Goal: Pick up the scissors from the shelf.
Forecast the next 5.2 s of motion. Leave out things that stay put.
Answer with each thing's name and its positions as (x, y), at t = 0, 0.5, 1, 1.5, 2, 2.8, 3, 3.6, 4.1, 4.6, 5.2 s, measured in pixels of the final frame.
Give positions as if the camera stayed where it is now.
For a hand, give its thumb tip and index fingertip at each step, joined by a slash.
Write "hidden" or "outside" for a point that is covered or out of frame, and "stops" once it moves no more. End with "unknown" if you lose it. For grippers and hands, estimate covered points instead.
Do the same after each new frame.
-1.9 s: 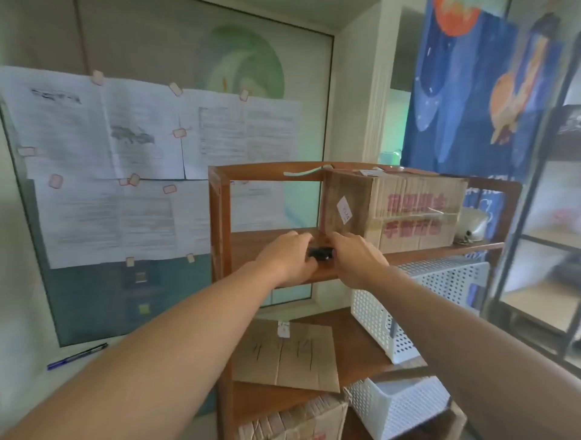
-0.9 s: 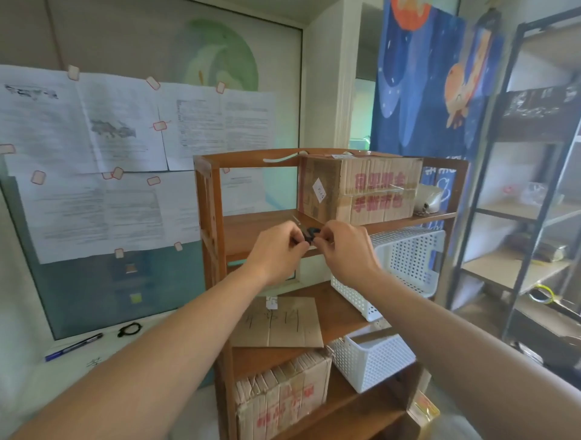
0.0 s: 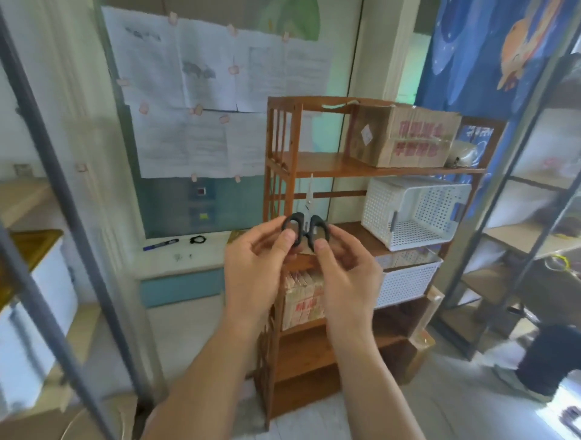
black-handled scissors: (307, 219) (308, 266) (24, 327) hidden outside outside outside outside outside outside outside
left hand: (290, 234)/(288, 218) (283, 293)/(276, 267) (1, 368)/(2, 336) unknown
right hand: (321, 242)/(326, 226) (328, 290)/(327, 269) (74, 356)/(80, 323) outside outside outside outside outside outside outside outside

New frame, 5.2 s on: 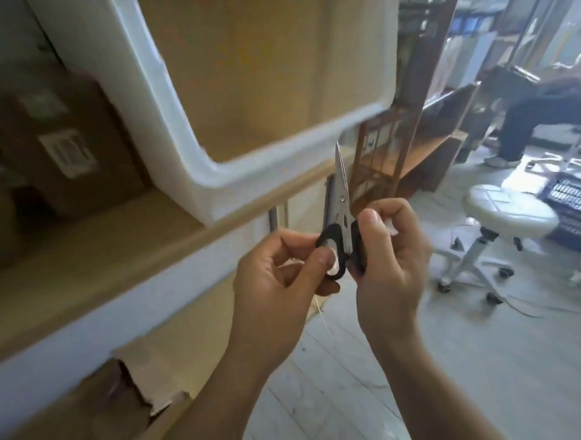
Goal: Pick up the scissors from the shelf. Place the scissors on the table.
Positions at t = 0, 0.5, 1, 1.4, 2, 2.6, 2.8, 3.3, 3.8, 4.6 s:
black-handled scissors: (342, 227) (332, 336) (476, 337) (357, 342) outside (190, 341) (211, 346) (226, 350) (221, 360) (221, 360)
left hand: (328, 255)/(322, 254) (317, 335)/(315, 339) (456, 335)/(451, 339) (334, 333)/(336, 353) outside (186, 348)/(187, 346) (199, 353)/(206, 353) (218, 354)/(218, 350) (193, 347)/(196, 346) (208, 406)/(211, 407)
right hand: (364, 220)/(356, 240) (342, 325)/(336, 345) (484, 328)/(469, 344) (350, 322)/(341, 340) outside (200, 336)/(197, 338) (214, 342)/(214, 342) (235, 344)/(234, 343) (216, 349)/(213, 333) (232, 404)/(242, 392)

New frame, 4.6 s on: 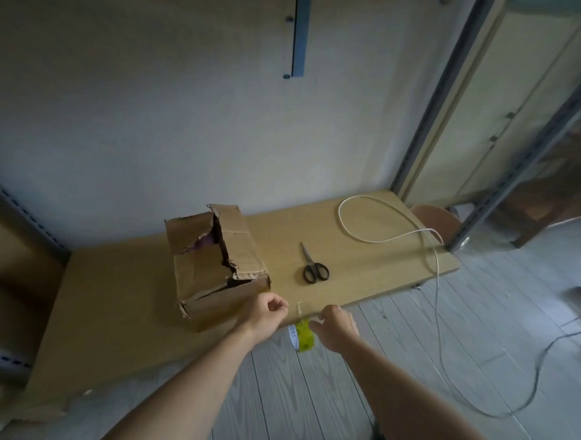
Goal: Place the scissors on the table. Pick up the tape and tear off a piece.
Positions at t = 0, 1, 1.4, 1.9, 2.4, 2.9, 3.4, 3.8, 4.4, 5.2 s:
yellow tape roll: (301, 336) (315, 355) (327, 352) (317, 280) (266, 247) (225, 230) (285, 246) (275, 235) (301, 270) (280, 239)
left hand: (285, 308)/(287, 310) (288, 324)/(295, 328) (308, 322)/(314, 324) (306, 239)/(304, 236) (248, 192)/(242, 188) (195, 154)/(192, 152) (261, 159)/(257, 160) (233, 138)/(238, 141) (256, 141)/(259, 160) (272, 172)/(295, 157)
right hand: (307, 322)/(317, 318) (311, 323)/(307, 329) (316, 320)/(316, 329) (303, 243)/(304, 265) (242, 202)/(240, 217) (193, 186)/(196, 193) (237, 227)/(264, 235) (253, 226)/(257, 206) (250, 247)/(269, 254) (293, 218)/(299, 197)

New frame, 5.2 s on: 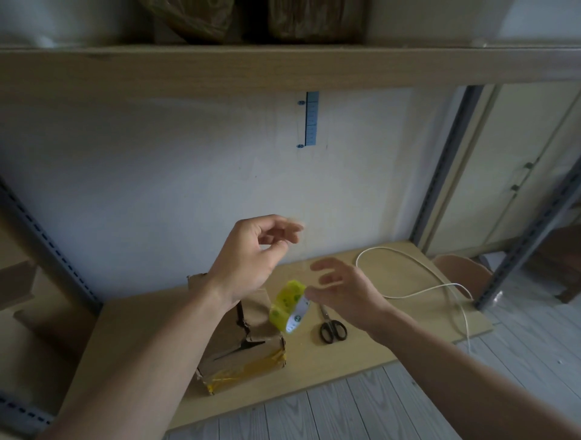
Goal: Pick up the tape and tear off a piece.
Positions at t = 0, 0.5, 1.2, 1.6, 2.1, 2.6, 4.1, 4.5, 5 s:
black-handled scissors: (330, 325) (330, 325) (330, 325) (330, 325) (330, 325) (330, 325) (324, 358) (328, 358) (349, 327)
yellow tape roll: (290, 307) (300, 315) (307, 326) (319, 328) (306, 299) (310, 289) (307, 310) (304, 321) (301, 322)
left hand: (282, 242)/(302, 230) (283, 256)/(306, 247) (293, 257)/(314, 241) (314, 244)/(317, 246) (315, 232)/(318, 199) (310, 262)/(291, 181) (297, 286)/(309, 233) (294, 304)/(308, 259) (287, 315)/(299, 269)
right hand: (303, 284)/(309, 262) (302, 235)/(300, 238) (307, 241)/(305, 244) (313, 235)/(310, 240) (297, 294)/(313, 241) (294, 318)/(307, 270) (333, 350)/(335, 344) (332, 359)/(336, 354) (360, 330)/(359, 324)

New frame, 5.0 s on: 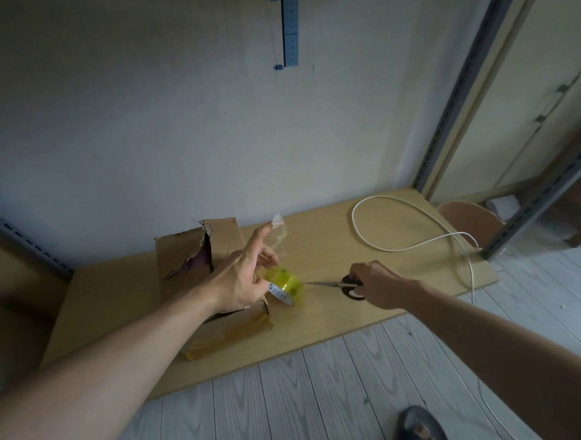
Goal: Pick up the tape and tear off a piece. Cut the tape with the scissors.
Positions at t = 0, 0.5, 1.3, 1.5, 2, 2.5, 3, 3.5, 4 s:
black-handled scissors: (342, 286) (328, 269) (315, 266) (318, 265) (315, 266) (317, 265) (348, 271) (341, 287) (341, 287)
yellow tape roll: (284, 286) (283, 287) (293, 283) (291, 282) (285, 278) (292, 286) (282, 281) (285, 274) (289, 267)
left hand: (269, 278)/(279, 224) (271, 273)/(283, 217) (277, 269)/(288, 210) (276, 267)/(287, 209) (293, 272)/(286, 200) (289, 267)/(293, 197) (273, 261)/(280, 194) (281, 251)/(288, 185) (275, 240)/(269, 168)
right hand: (355, 289)/(354, 282) (337, 292)/(330, 257) (320, 281)/(327, 262) (321, 281)/(336, 265) (322, 276)/(337, 267) (322, 278)/(334, 264) (351, 285)/(360, 266) (307, 256)/(302, 255) (283, 251)/(284, 250)

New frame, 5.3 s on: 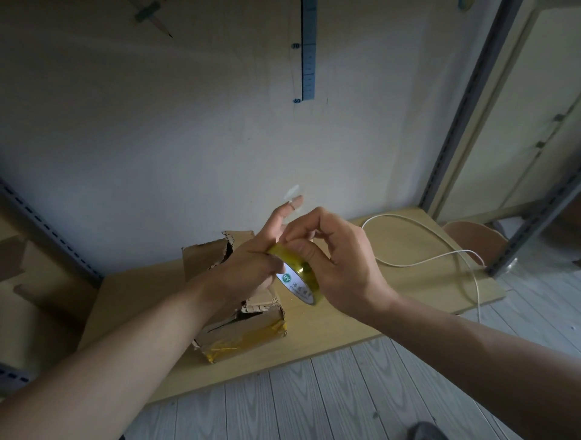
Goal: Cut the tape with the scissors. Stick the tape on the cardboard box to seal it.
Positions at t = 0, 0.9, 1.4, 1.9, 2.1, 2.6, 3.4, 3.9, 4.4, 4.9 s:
yellow tape roll: (296, 274) (313, 336) (328, 388) (327, 375) (331, 379) (329, 374) stops
strip of clear tape: (292, 200) (250, 210) (265, 232) (285, 239) (288, 243) (293, 248) (250, 224) (180, 207) (183, 190) (226, 202)
left hand: (287, 263)/(305, 204) (249, 253)/(244, 176) (258, 278)/(263, 198) (266, 295)/(288, 224) (268, 301)/(293, 232) (271, 306)/(297, 238) (246, 285)/(249, 200) (181, 265)/(148, 164) (177, 244)/(153, 167) (186, 263)/(174, 200)
right hand: (290, 241)/(289, 239) (319, 306)/(315, 305) (333, 365)/(327, 365) (323, 349)/(318, 351) (325, 344)/(319, 347) (327, 341)/(327, 341) (291, 225)/(277, 252) (233, 252)/(236, 253) (228, 237)/(229, 235) (283, 205)/(288, 217)

